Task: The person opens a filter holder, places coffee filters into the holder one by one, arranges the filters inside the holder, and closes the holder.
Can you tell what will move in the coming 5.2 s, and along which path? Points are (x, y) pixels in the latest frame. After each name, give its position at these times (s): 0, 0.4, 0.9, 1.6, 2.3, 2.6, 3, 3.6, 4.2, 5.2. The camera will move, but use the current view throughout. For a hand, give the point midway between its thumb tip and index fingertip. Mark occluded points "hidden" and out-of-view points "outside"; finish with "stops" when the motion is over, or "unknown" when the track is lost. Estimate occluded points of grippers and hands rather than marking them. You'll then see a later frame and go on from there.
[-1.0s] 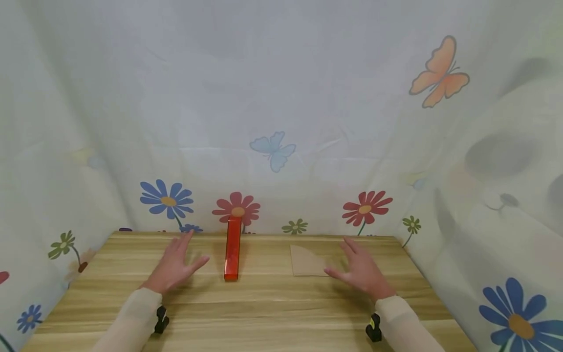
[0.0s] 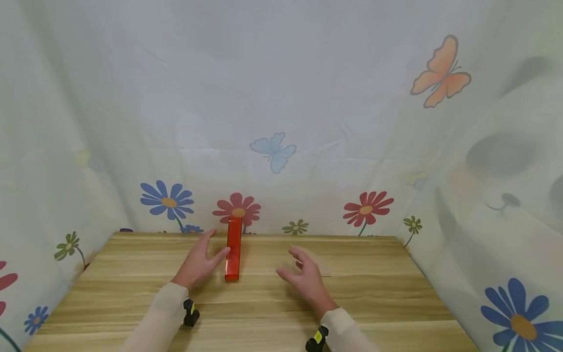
orange filter holder with translucent hinged lid: (234, 250) (234, 250) (234, 250) (233, 249) (234, 247) (234, 246) (235, 246) (237, 245) (243, 247) (252, 268)
left hand: (230, 237) (233, 234) (238, 228) (246, 225) (247, 223) (247, 223) (247, 223) (249, 224) (251, 227) (256, 253)
right hand: (288, 256) (268, 259) (255, 258) (244, 253) (236, 254) (235, 253) (235, 253) (238, 254) (247, 257) (261, 270)

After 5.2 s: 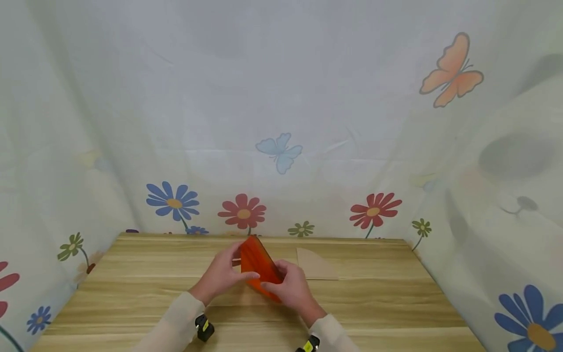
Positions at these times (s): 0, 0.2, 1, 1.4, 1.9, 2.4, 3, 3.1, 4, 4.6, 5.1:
orange filter holder with translucent hinged lid: (259, 270) (260, 272) (262, 281) (260, 287) (256, 292) (255, 294) (255, 293) (254, 293) (256, 296) stops
left hand: (262, 254) (260, 255) (262, 272) (261, 278) (258, 283) stops
right hand: (267, 272) (269, 273) (272, 284) (270, 288) (267, 294) (265, 295) (263, 294) (260, 292) (249, 271) (268, 265) (287, 264)

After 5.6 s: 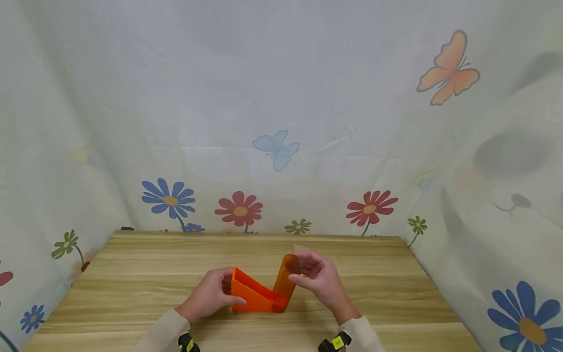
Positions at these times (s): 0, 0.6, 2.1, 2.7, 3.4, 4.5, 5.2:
right hand: (295, 264) (304, 265) (315, 274) (317, 268) (319, 248) (316, 253) (315, 256)

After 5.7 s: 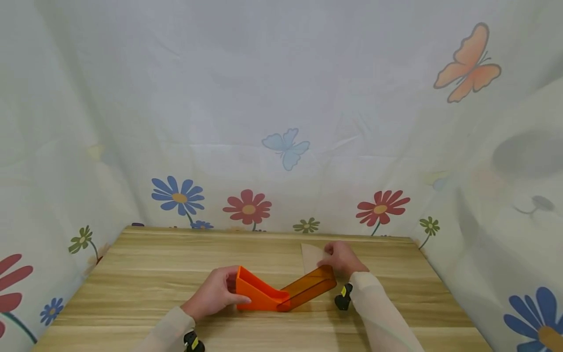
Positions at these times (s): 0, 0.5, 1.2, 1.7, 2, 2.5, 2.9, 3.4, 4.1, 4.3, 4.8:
brown paper coffee filter: (313, 258) (313, 258) (313, 257) (314, 256) (317, 255) (318, 254) (317, 255) (317, 254) (311, 248) (307, 245) (293, 250)
right hand: (324, 255) (324, 255) (324, 253) (322, 256) (323, 257) (326, 257) (326, 256) (328, 254) (323, 249) (319, 247) (304, 252)

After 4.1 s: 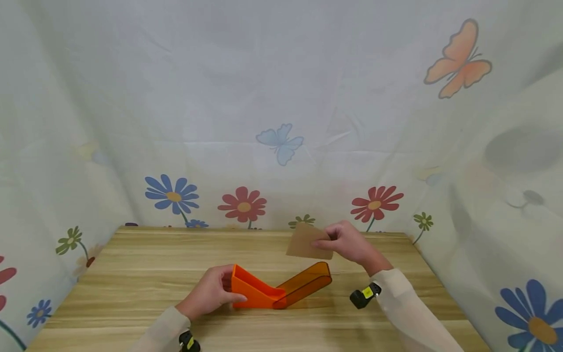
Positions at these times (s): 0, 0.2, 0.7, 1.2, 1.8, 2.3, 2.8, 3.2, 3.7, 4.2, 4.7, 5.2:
brown paper coffee filter: (307, 243) (303, 241) (289, 247) (281, 252) (273, 260) (266, 267) (259, 272) (256, 275) (256, 280) (256, 283) stops
right hand: (319, 245) (315, 242) (300, 248) (299, 256) (290, 263) (282, 266) (273, 273) (270, 277) (270, 282) (271, 287) (272, 290) (271, 294)

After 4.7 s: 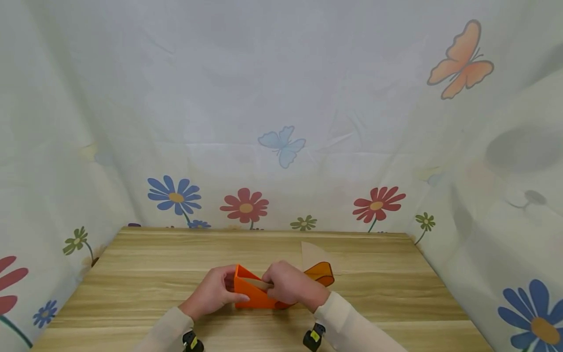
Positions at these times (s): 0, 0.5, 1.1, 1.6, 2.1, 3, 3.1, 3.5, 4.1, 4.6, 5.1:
right hand: (273, 291) (272, 294) (270, 284) (288, 255) (310, 236) (321, 243) (321, 244) (323, 249) (325, 255) stops

